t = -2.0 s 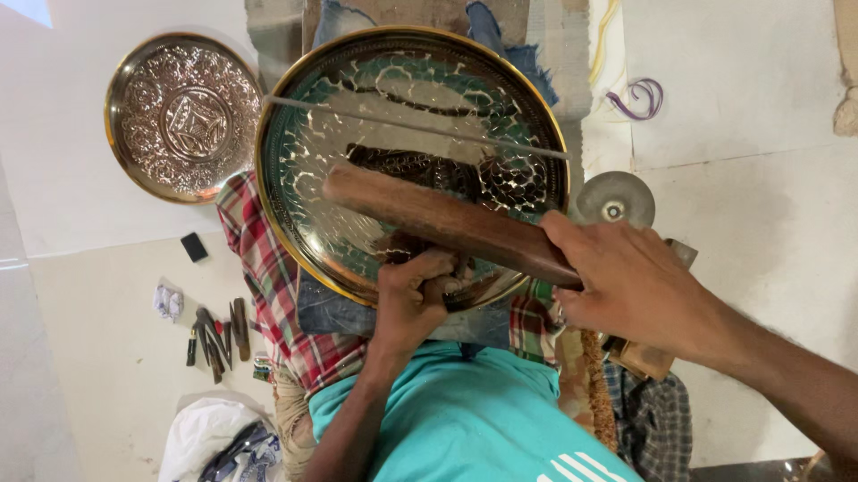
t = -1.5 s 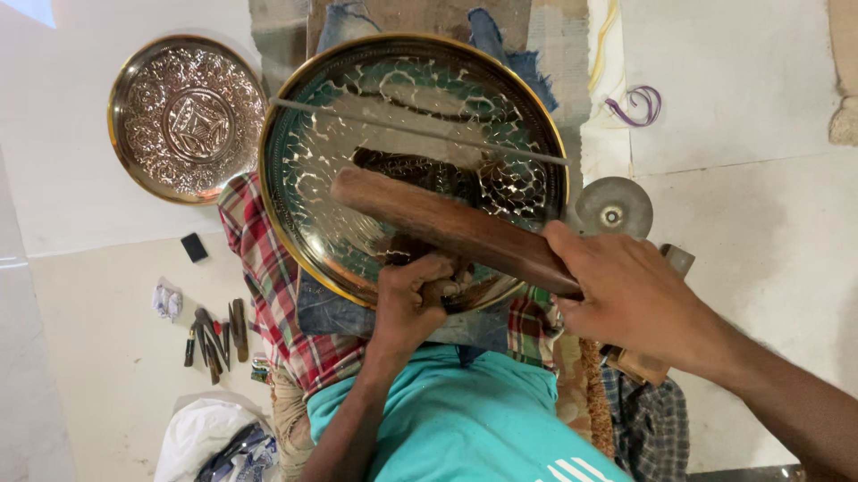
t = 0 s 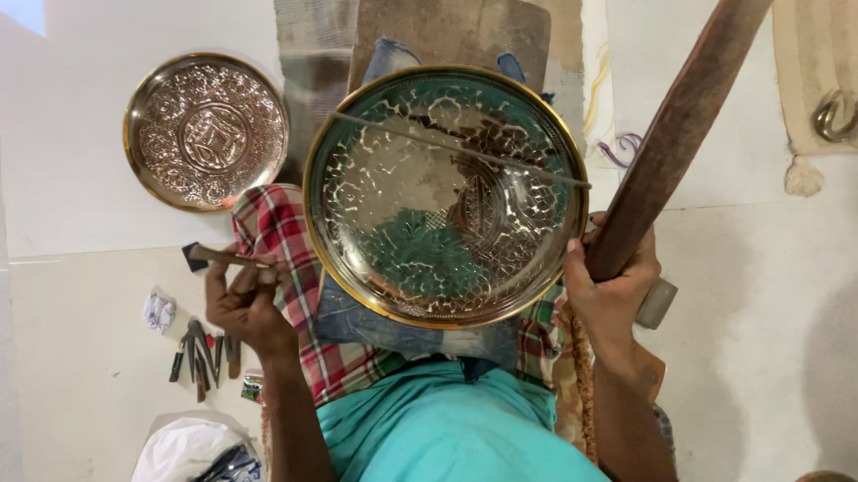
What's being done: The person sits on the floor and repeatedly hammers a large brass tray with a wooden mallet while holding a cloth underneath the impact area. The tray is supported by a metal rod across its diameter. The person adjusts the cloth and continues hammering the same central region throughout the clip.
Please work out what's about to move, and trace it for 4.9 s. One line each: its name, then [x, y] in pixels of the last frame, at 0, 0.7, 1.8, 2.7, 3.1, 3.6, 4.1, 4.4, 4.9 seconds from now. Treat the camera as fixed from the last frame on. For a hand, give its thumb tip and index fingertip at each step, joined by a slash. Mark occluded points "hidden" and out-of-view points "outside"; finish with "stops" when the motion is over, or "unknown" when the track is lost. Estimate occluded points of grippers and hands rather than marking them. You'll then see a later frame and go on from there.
wooden mallet stick: [681, 127] [659, 194] [421, 165] [406, 224] [409, 164] [409, 183] [443, 217] [439, 199] [376, 203]
small metal chisel: [231, 258] [396, 241] [410, 257] [403, 262] [409, 259] [412, 258] [384, 242] [424, 273] [426, 279]
large engraved brass tray: [446, 197] [468, 187] [441, 192] stops
left hand: [269, 262]/[238, 241] [401, 239]/[407, 230] [384, 264]/[414, 242] [381, 268]/[413, 244] [385, 272]/[415, 242] [379, 277]/[414, 242] [405, 266]/[411, 261] [428, 292]/[430, 269] [416, 292]/[430, 276]
right hand: [573, 241]/[597, 222] [558, 277]/[583, 265] [517, 281]/[528, 240] [514, 312]/[519, 267] [502, 291]/[516, 245] [496, 289]/[511, 245] [491, 318]/[500, 285] [506, 311]/[512, 277] [516, 294]/[493, 239]

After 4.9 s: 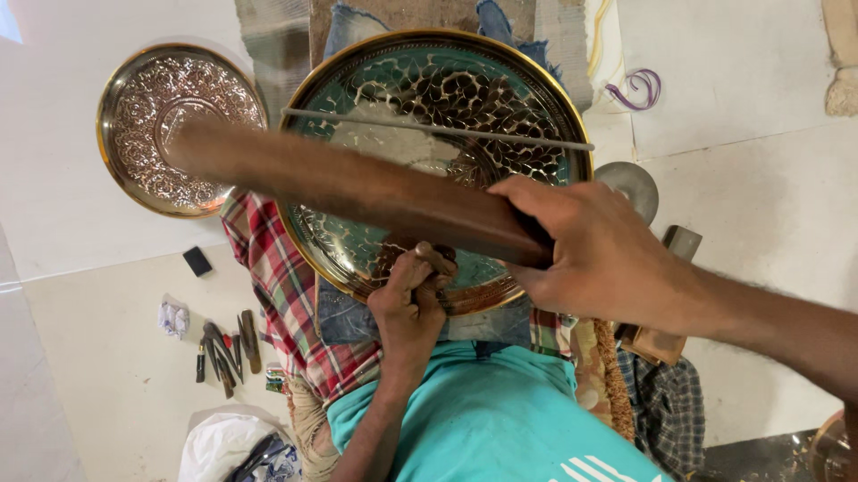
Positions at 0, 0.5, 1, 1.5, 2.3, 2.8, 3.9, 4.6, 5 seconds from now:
wooden mallet stick: [365, 191] [398, 238] [377, 216] [394, 236] [386, 191] [381, 156] [413, 208] [460, 218] [498, 213]
small metal chisel: [432, 260] [432, 274] [431, 270] [432, 279] [439, 258] [444, 259] [445, 274] [451, 267] [459, 264]
left hand: [423, 274]/[435, 256] [423, 276]/[432, 267] [423, 279]/[436, 262] [425, 277]/[433, 260] [428, 277]/[439, 250] [427, 284]/[441, 254] [426, 285]/[447, 258] [426, 284]/[449, 252] [421, 284]/[452, 251]
right hand: [525, 272]/[495, 215] [525, 268]/[484, 193] [526, 271]/[510, 218] [544, 271]/[513, 227] [527, 264]/[517, 215] [511, 256]/[510, 205] [535, 286]/[535, 240] [555, 306]/[552, 263] [559, 302]/[576, 272]

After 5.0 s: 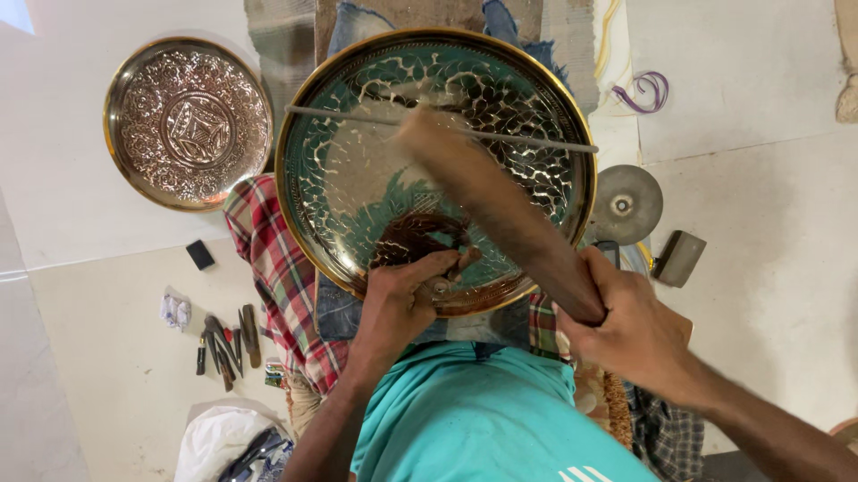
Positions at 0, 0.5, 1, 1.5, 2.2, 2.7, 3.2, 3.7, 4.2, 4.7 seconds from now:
wooden mallet stick: [500, 214] [495, 228] [487, 242] [523, 207] [481, 242] [496, 209] [469, 234] [509, 171] [512, 180] [479, 233]
right hand: [560, 305]/[577, 275] [564, 315]/[576, 281] [556, 327]/[566, 283] [549, 312]/[564, 274] [554, 326]/[561, 283] [562, 317]/[571, 286] [559, 319]/[551, 267] [543, 298]/[552, 261] [546, 300]/[558, 266] [545, 322]/[557, 288]

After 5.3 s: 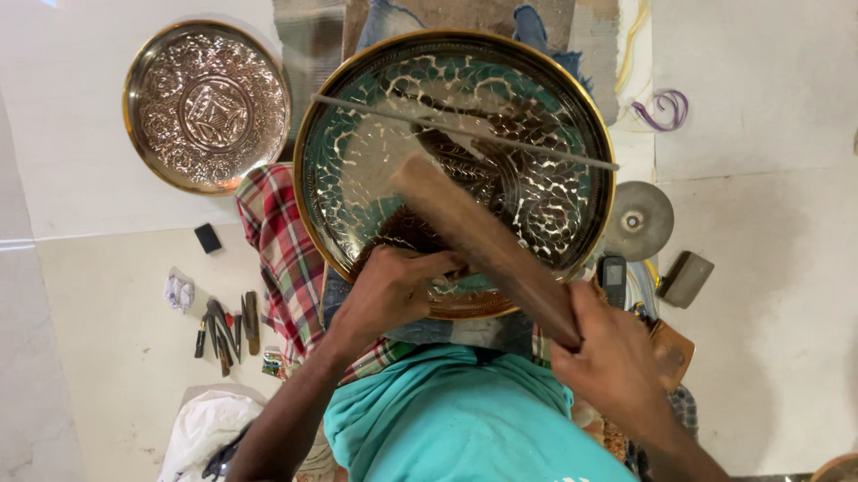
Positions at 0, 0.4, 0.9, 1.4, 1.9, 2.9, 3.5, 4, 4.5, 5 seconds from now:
wooden mallet stick: [489, 250] [504, 254] [532, 259] [630, 233] [491, 241] [518, 235] [621, 245] [612, 237] [576, 247] [600, 257]
small metal chisel: [459, 272] [468, 271] [472, 261] [468, 259] [459, 260] [476, 259] [510, 258] [514, 260] [509, 262] [509, 265]
left hand: [423, 288]/[467, 256] [426, 289]/[467, 259] [428, 274]/[477, 250] [424, 276]/[472, 248] [430, 276]/[474, 252] [431, 276]/[478, 251] [445, 265]/[508, 243] [446, 266]/[514, 246] stops
right hand: [554, 341]/[565, 307] [550, 348]/[566, 301] [517, 349]/[542, 323] [552, 314]/[574, 307] [536, 335]/[557, 296] [564, 334]/[587, 296] [563, 329]/[587, 321] [574, 330]/[602, 321] [563, 333]/[578, 315] [558, 335]/[579, 310]

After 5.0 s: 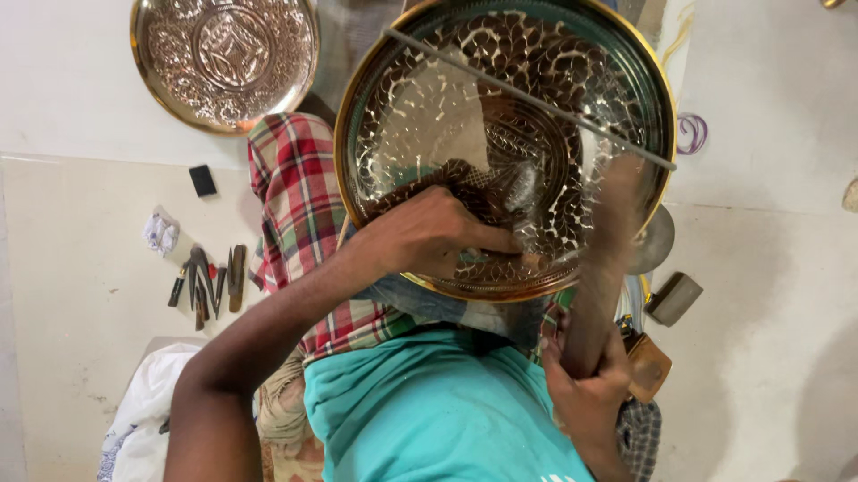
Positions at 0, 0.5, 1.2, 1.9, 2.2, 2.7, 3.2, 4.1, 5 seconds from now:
wooden mallet stick: [603, 265] [608, 276] [664, 292] [595, 267] [568, 232] [671, 189] [572, 201] [556, 202] [517, 223]
small metal chisel: [517, 258] [519, 261] [523, 261] [516, 234] [506, 238] [490, 244] [492, 245] [491, 245] [485, 241]
left hand: [455, 251]/[527, 246] [451, 255]/[524, 248] [460, 252]/[527, 247] [465, 252]/[519, 223] [450, 260]/[504, 230] [445, 267]/[497, 232] [446, 270]/[494, 229] [440, 268]/[489, 233] [441, 253]/[489, 223]
right hand: [550, 335]/[574, 314] [545, 334]/[569, 315] [550, 331]/[569, 325] [530, 346]/[554, 318] [541, 325]/[572, 306] [562, 296]/[590, 278] [560, 300]/[581, 286] [559, 312]/[580, 291] [561, 325]/[580, 291]

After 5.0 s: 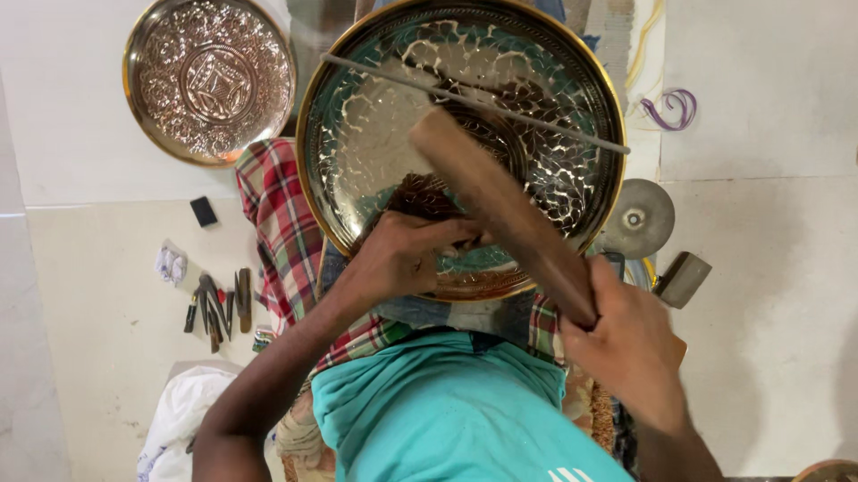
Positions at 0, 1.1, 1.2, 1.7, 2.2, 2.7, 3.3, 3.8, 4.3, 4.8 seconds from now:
wooden mallet stick: [507, 218] [540, 225] [537, 226] [498, 199] [471, 205] [488, 196] [464, 220] [464, 200] [467, 186] [486, 161]
small metal chisel: [473, 241] [453, 244] [475, 242] [469, 244] [454, 249] [467, 243] [446, 251] [452, 247] [456, 244] [462, 239]
left hand: [432, 257]/[474, 223] [447, 252]/[473, 219] [447, 257]/[478, 229] [428, 252]/[472, 231] [425, 257]/[467, 237] [421, 256]/[466, 233] [419, 256]/[464, 235] [418, 256]/[457, 234] stops
right hand: [561, 317]/[577, 281] [523, 324]/[548, 283] [521, 326]/[540, 307] [551, 300]/[573, 255] [559, 306]/[564, 261] [567, 299]/[575, 270] [562, 311]/[567, 261] [558, 300]/[557, 244] [552, 291]/[562, 242] [556, 280]/[567, 241]

